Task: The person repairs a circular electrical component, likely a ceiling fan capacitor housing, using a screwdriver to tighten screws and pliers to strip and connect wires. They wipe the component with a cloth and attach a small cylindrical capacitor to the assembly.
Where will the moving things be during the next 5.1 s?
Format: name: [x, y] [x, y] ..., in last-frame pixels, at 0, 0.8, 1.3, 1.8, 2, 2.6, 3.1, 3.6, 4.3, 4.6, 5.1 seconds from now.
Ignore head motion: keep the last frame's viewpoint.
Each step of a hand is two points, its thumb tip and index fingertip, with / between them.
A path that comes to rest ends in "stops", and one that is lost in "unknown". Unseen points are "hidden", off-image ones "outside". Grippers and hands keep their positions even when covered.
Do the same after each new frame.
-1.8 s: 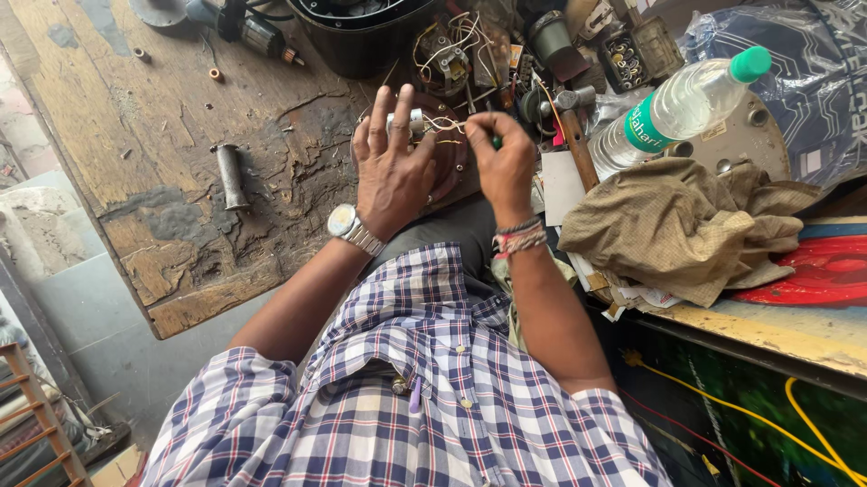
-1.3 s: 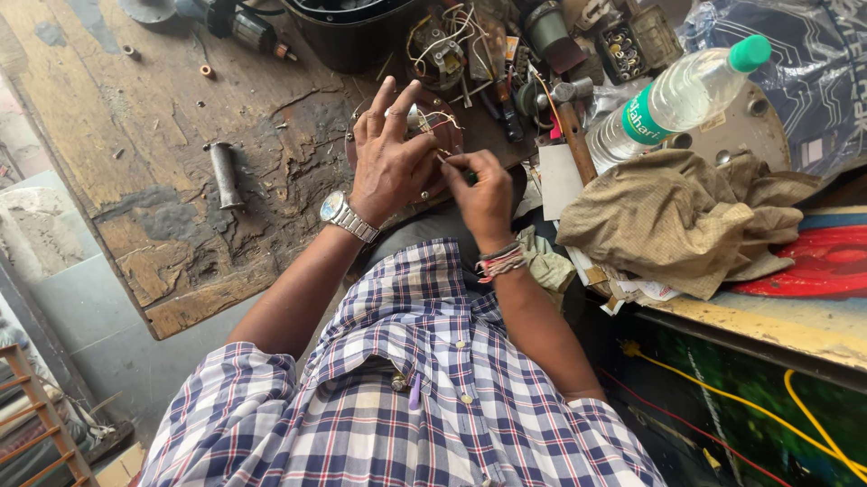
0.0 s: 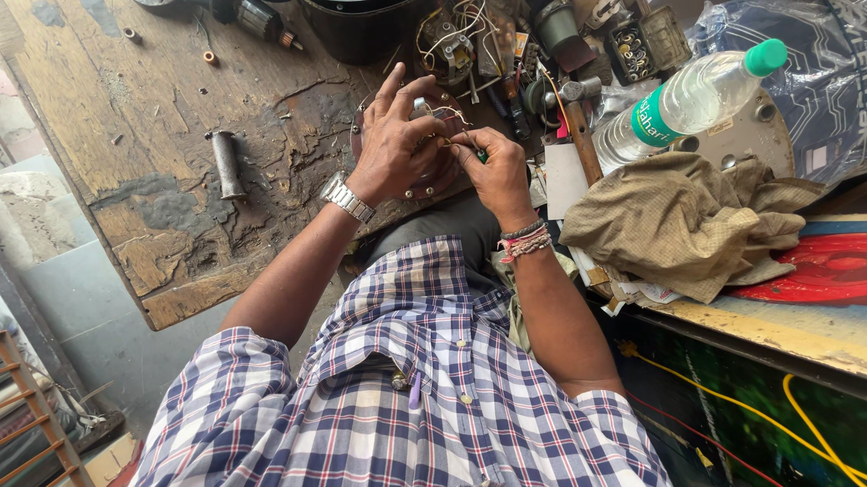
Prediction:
small green screwdriver: [480, 156] [480, 181] [470, 183] [459, 184] [454, 184] [486, 171] hidden hidden [457, 182] [479, 175] [466, 179]
small cylindrical capacitor with wire leads: [421, 108] [440, 123] hidden hidden hidden hidden hidden hidden hidden hidden hidden
left hand: [441, 147]/[443, 137] [440, 165]/[446, 160] [444, 170]/[448, 163] [445, 171]/[449, 163] [446, 172]/[447, 162] [445, 165]/[449, 154] [440, 159]/[444, 148] [443, 160]/[448, 147] [447, 162]/[450, 152] stops
right hand: [455, 147]/[456, 139] [462, 156]/[459, 161] [467, 170]/[469, 152] [460, 171]/[462, 157] [456, 173]/[459, 159] [466, 162]/[470, 159] [451, 156]/[455, 148] [465, 166]/[461, 140] [463, 169]/[463, 152] [452, 162]/[453, 151] [454, 166]/[458, 154]

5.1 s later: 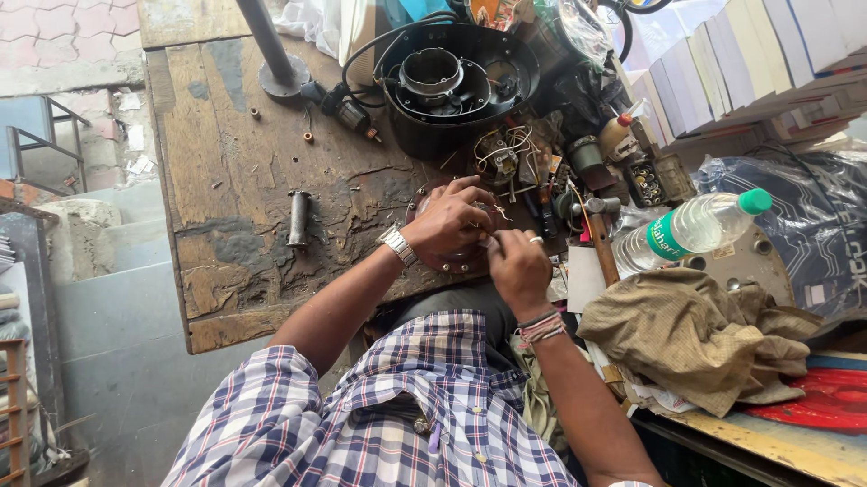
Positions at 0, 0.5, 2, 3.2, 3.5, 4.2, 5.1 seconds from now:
small green screwdriver: [500, 254] [489, 255] [512, 230] stops
large tan cloth: [695, 335] [695, 335] [720, 330] [774, 333] stops
pale green rag: [535, 390] [535, 390] [535, 390] [536, 357] [562, 369] [506, 319] [506, 319]
right hand: [491, 242]/[495, 232] [496, 245]/[497, 234] [594, 297]/[612, 272] [542, 371]/[529, 348] [591, 354]/[594, 355] [539, 123]/[537, 112] [534, 123]/[537, 119]

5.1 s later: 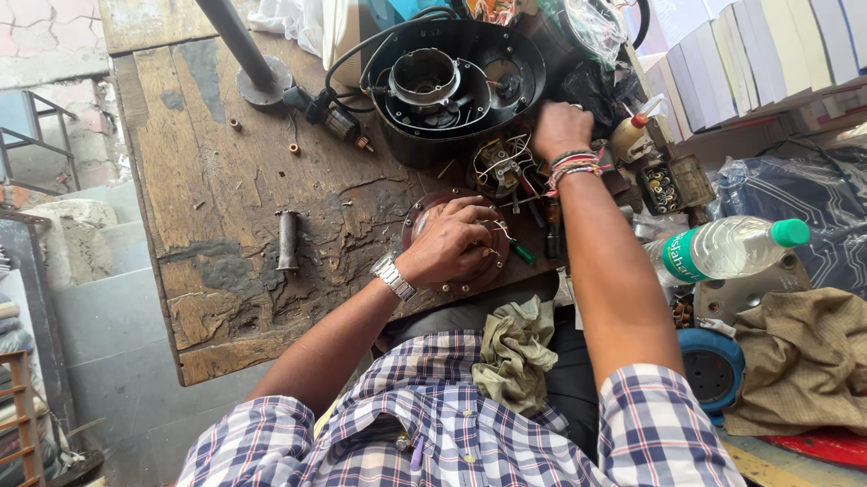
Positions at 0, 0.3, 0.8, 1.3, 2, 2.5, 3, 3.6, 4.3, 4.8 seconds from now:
red-handled pliers: hidden [551, 127] [621, 100] [597, 268] [501, 293] [508, 289] [506, 286] [503, 283] [572, 290] [586, 279]
long dark-handled screwdriver: [551, 227] [551, 227] [560, 217] [577, 243] stops
right hand: [544, 128]/[547, 124] [562, 136]/[566, 128] [634, 121]/[633, 128] [572, 286]/[576, 252] [484, 319]/[482, 302] [482, 312]/[485, 304] [477, 299]/[478, 295] [474, 299]/[478, 294] [562, 316]/[571, 289] [571, 308]/[589, 287]

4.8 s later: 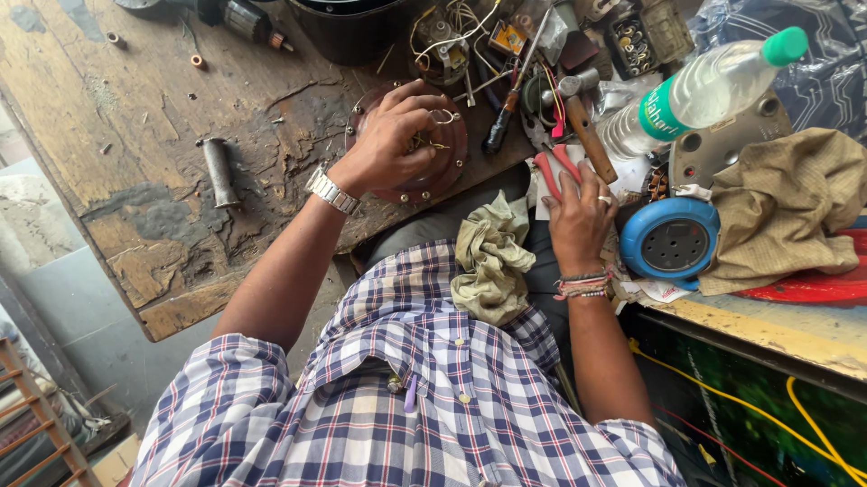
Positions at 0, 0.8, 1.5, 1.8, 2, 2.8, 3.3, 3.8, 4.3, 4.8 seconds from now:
red-handled pliers: [551, 160] [547, 182] stops
left hand: [428, 156]/[429, 144] [433, 156]/[430, 147] [422, 163]/[430, 120] [438, 138]/[430, 121] [430, 128]/[430, 114] [453, 100]/[454, 90] [462, 112]/[470, 93] [443, 148]/[438, 137] stops
right hand: [544, 200]/[560, 173] [447, 149]/[441, 167] [456, 143]/[463, 118] [479, 126]/[479, 118] [484, 131]/[488, 127] [471, 98]/[470, 89] [446, 144]/[452, 136] [449, 153]/[451, 143] [448, 151]/[450, 138] [449, 140]/[454, 139]

